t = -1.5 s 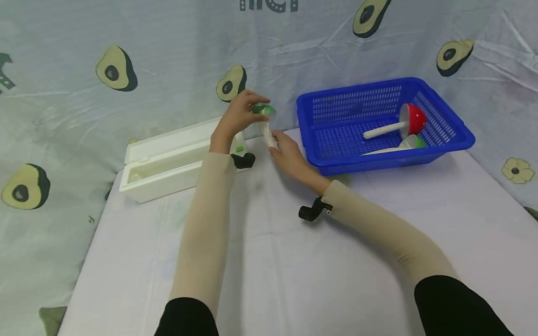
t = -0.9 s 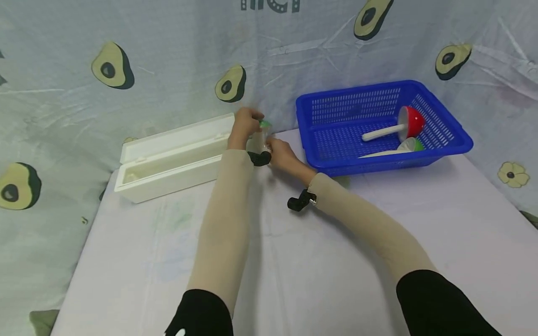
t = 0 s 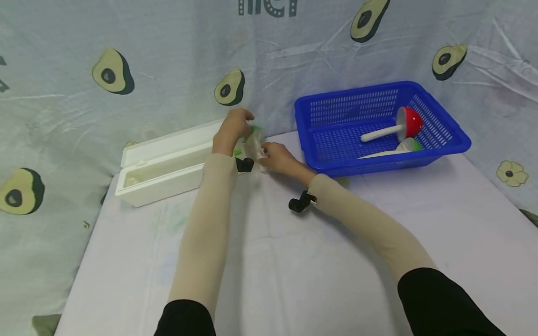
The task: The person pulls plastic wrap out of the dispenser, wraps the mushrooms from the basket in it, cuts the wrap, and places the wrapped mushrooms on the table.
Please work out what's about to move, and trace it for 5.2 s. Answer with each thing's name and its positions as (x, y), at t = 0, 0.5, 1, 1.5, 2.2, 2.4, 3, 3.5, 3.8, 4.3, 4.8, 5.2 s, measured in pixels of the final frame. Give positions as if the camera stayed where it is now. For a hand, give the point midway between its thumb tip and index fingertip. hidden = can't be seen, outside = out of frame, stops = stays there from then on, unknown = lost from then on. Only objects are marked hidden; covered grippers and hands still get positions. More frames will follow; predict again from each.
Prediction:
left hand: (247, 123) (211, 139) (158, 178) (145, 182) (145, 177) (144, 178) (143, 180) (142, 177) (141, 174) (142, 175) (138, 169) (127, 158)
right hand: (256, 154) (249, 157) (227, 156) (217, 159) (217, 151) (221, 149) (222, 145) (221, 146) (221, 146) (220, 146) (221, 145) (220, 136)

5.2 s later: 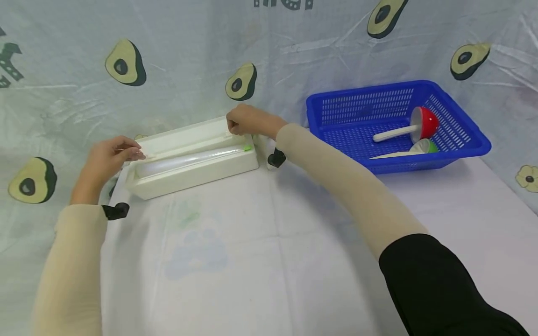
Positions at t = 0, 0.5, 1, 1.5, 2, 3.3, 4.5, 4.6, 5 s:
clear plastic wrap sheet: (188, 154) (183, 151) (179, 146) (178, 148) (180, 150) (185, 148) (162, 129) (162, 134) (173, 173)
left hand: (137, 150) (128, 155) (118, 141) (120, 147) (128, 160) (137, 160) (69, 121) (70, 128) (92, 180)
right hand: (230, 131) (217, 125) (209, 117) (205, 116) (205, 115) (208, 112) (186, 80) (188, 86) (214, 165)

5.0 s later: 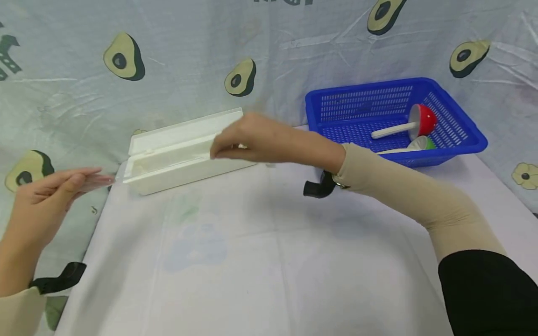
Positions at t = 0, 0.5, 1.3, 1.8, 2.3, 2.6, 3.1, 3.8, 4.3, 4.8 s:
red toy mushroom cap: (423, 120) (423, 120) (423, 120) (423, 120) (423, 120) (423, 120) (423, 120) (419, 121) (397, 103) (377, 105)
white toy mushroom stem: (393, 130) (393, 130) (393, 130) (393, 130) (393, 130) (393, 130) (393, 130) (391, 131) (381, 124) (385, 131)
clear plastic wrap sheet: (172, 168) (195, 202) (204, 198) (209, 201) stops
left hand: (91, 175) (153, 240) (156, 225) (166, 230) stops
right hand: (213, 160) (247, 228) (256, 231) (255, 232) (284, 209) (313, 168) (379, 114) (412, 118) (398, 101) (372, 92)

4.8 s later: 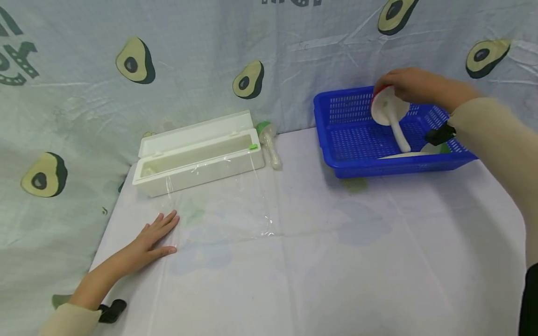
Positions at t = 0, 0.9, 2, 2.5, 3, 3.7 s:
green-capped toy mushroom: (425, 151) (425, 151) (419, 145) (416, 126) (409, 122) (396, 100)
red toy mushroom cap: (389, 105) (377, 117) stops
white toy mushroom stem: (398, 132) (374, 138) stops
right hand: (383, 92) (369, 129) (417, 141) (404, 117) (390, 114) (378, 94)

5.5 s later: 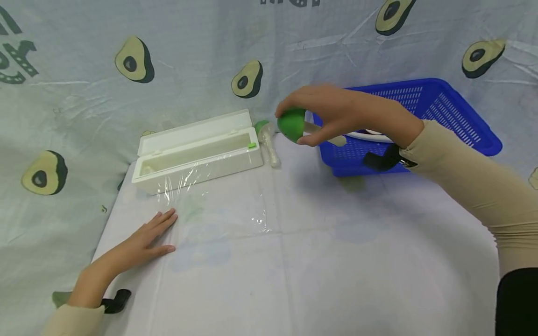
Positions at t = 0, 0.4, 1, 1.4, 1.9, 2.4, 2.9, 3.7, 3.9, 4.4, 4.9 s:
green-capped toy mushroom: (306, 128) (270, 145) (212, 184) (208, 200) (215, 206) (214, 207) (219, 204) (219, 204) (219, 204) (215, 190) (218, 177)
clear plastic wrap sheet: (215, 203) (215, 203) (215, 203) (215, 203) (215, 203) (215, 203) (215, 203) (206, 199) (205, 194) (206, 183) (213, 174)
left hand: (173, 231) (175, 231) (175, 231) (174, 231) (176, 231) (174, 230) (165, 244) (168, 246) (167, 236) (156, 194) (161, 174)
right hand: (284, 130) (250, 151) (196, 192) (192, 207) (196, 211) (196, 209) (257, 217) (259, 211) (256, 203) (246, 176) (255, 160)

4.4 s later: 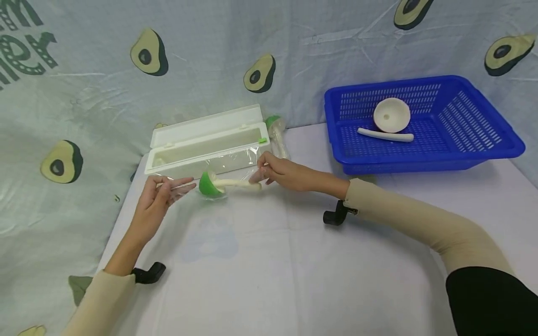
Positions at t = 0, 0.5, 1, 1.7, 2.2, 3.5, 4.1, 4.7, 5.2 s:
green-capped toy mushroom: (225, 184) (228, 172) (232, 185) (235, 182) (234, 174) (199, 108) (168, 55) (166, 73) (188, 151)
clear plastic wrap sheet: (220, 176) (226, 168) (223, 172) (221, 172) (224, 166) (203, 127) (189, 102) (182, 109) (195, 154)
left hand: (168, 186) (173, 167) (179, 179) (211, 193) (222, 182) (185, 110) (156, 58) (153, 72) (174, 154)
right hand: (257, 171) (265, 156) (262, 171) (267, 174) (255, 177) (215, 102) (193, 46) (189, 61) (214, 150)

